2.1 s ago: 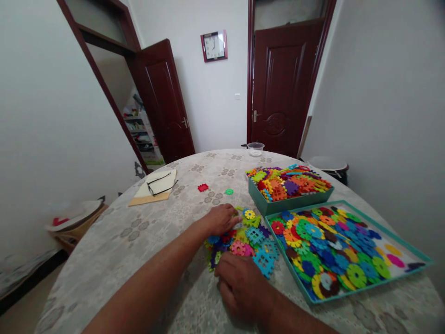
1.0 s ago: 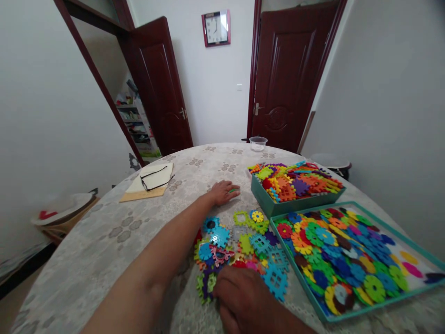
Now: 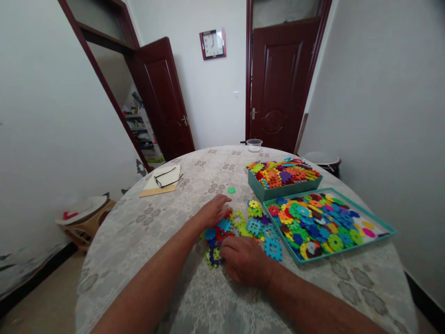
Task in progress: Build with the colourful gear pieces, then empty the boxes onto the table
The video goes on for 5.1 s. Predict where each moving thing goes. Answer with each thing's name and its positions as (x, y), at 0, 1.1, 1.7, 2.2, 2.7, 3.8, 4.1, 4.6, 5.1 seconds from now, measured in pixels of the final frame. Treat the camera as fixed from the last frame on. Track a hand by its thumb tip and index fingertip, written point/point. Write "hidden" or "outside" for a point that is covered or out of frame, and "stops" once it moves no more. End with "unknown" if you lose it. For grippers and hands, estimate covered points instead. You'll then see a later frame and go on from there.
green round gear: (232, 190) (224, 202) (284, 205) hidden hidden hidden hidden hidden hidden
red square gear piece: (208, 178) (208, 178) (208, 178) (245, 229) (249, 223) (275, 249) (273, 249) (265, 244) (245, 236)
light blue square lattice piece: (273, 249) (273, 249) (273, 249) (273, 249) (273, 249) hidden hidden (252, 249) (236, 237)
left hand: (231, 208)/(233, 201) (226, 207)/(226, 203) (279, 207)/(279, 204) (225, 216)/(226, 214) (223, 239)/(224, 231) (222, 261)/(227, 247) (218, 236)/(221, 236) (230, 233)/(232, 234) (232, 235)/(240, 236)
right hand: (229, 261)/(226, 261) (225, 260)/(224, 256) (228, 259)/(219, 247) (249, 225)/(247, 222) (248, 223)/(249, 227) (276, 250)/(277, 248) (276, 253)/(272, 249) (259, 250)/(261, 249) (242, 242)/(244, 237)

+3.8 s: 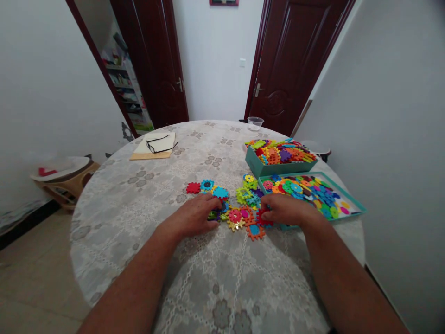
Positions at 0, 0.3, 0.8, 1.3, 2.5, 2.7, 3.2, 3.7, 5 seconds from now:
red square gear piece: (264, 216) (263, 216) (258, 211) (238, 205) (222, 193) (222, 193) (221, 190) (231, 191) hidden
light blue square lattice piece: hidden hidden (245, 215) (229, 205) (222, 203) (220, 205) hidden hidden hidden
orange square piece with blue centre: (255, 230) (255, 230) (255, 230) (255, 230) (246, 213) (233, 201) (226, 199) (230, 200) hidden
left hand: (216, 222)/(222, 212) (214, 201)/(216, 202) (226, 199)/(228, 201) (230, 200)/(235, 203) (224, 191)/(222, 186) (226, 193)/(226, 187) (225, 190)/(226, 188) (226, 193)/(230, 186) (219, 197)/(221, 194)
right hand: (266, 217)/(266, 215) (265, 219)/(262, 216) (255, 214)/(256, 213) (238, 207)/(239, 204) (253, 213)/(253, 214) (240, 202)/(241, 203) (228, 200)/(234, 205) (230, 199)/(229, 195) (282, 163)/(278, 158)

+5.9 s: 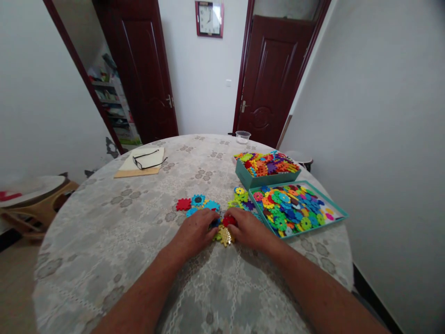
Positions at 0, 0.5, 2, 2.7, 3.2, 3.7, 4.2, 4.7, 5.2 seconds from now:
red round gear: (229, 221) (249, 200) (277, 195) stops
yellow square gear piece: (226, 236) (226, 236) (230, 213) (210, 205) (209, 216) (207, 211) (207, 212) (217, 218) (210, 212)
left hand: (216, 230)/(220, 222) (213, 224)/(216, 218) (222, 223)/(222, 219) (206, 207)/(208, 209) (218, 216)/(219, 216) (213, 209)/(212, 210) (210, 209)/(212, 207) (221, 217)/(224, 208) (214, 208)/(214, 205)
right hand: (231, 226)/(226, 223) (250, 198)/(245, 193) (238, 208)/(242, 219) (237, 217)/(235, 207) (234, 210)/(232, 211) (245, 212)/(237, 208) (245, 211)/(244, 213) (233, 222)/(221, 220) (257, 228)/(252, 222)

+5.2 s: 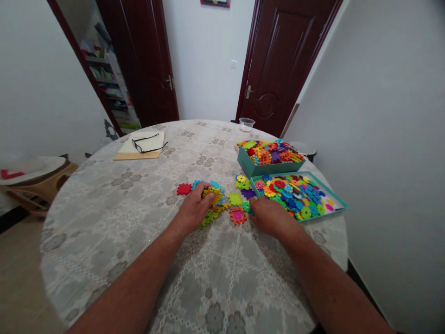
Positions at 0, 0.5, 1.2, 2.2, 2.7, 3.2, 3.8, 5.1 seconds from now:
yellow square gear piece: (212, 196) (220, 202) (228, 198) hidden hidden hidden hidden hidden
lime green square lattice piece: (209, 218) (209, 218) (209, 218) (209, 218) (209, 218) (206, 217) (213, 211) (218, 210)
left hand: (215, 193)/(215, 190) (221, 201)/(223, 198) (222, 202)/(225, 188) (199, 190)/(202, 185) (196, 216)/(195, 212) (200, 234)/(206, 214) (211, 222)/(216, 202) (218, 221)/(223, 207)
right hand: (256, 215)/(252, 209) (251, 193)/(245, 189) (236, 196)/(231, 185) (279, 147)/(276, 141) (230, 211)/(224, 203) (225, 212)/(225, 211) (223, 204)/(225, 208) (228, 216)/(226, 213)

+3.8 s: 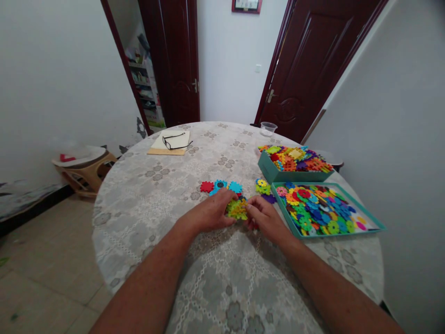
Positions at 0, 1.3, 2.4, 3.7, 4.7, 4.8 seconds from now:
lime green square lattice piece: (236, 210) (240, 210) (241, 209) (215, 185) (248, 205) (249, 205)
left hand: (233, 220)/(239, 202) (240, 221)/(245, 208) (243, 212)/(243, 208) (216, 191)/(214, 188) (234, 208)/(239, 198) (232, 205)/(237, 197)
right hand: (246, 204)/(247, 209) (249, 217)/(248, 214) (247, 213)/(242, 209) (265, 202)/(260, 200) (250, 210)/(244, 205) (252, 209)/(247, 205)

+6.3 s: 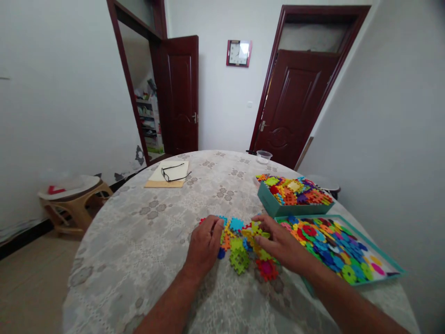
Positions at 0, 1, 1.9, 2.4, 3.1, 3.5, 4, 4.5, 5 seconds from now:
red square gear piece: hidden hidden (216, 229) (221, 243) hidden hidden hidden hidden (221, 236)
light blue gear piece: hidden (223, 242) (223, 242) (223, 242) (224, 248) (223, 244) (221, 243) (219, 234) (211, 222)
left hand: (222, 221)/(224, 229) (212, 219)/(213, 221) (219, 233)/(216, 228) (230, 260)/(234, 240) (232, 264)/(234, 249) (230, 258)/(233, 251) (227, 257)/(233, 246) (225, 245)/(229, 242) (218, 229)/(214, 235)

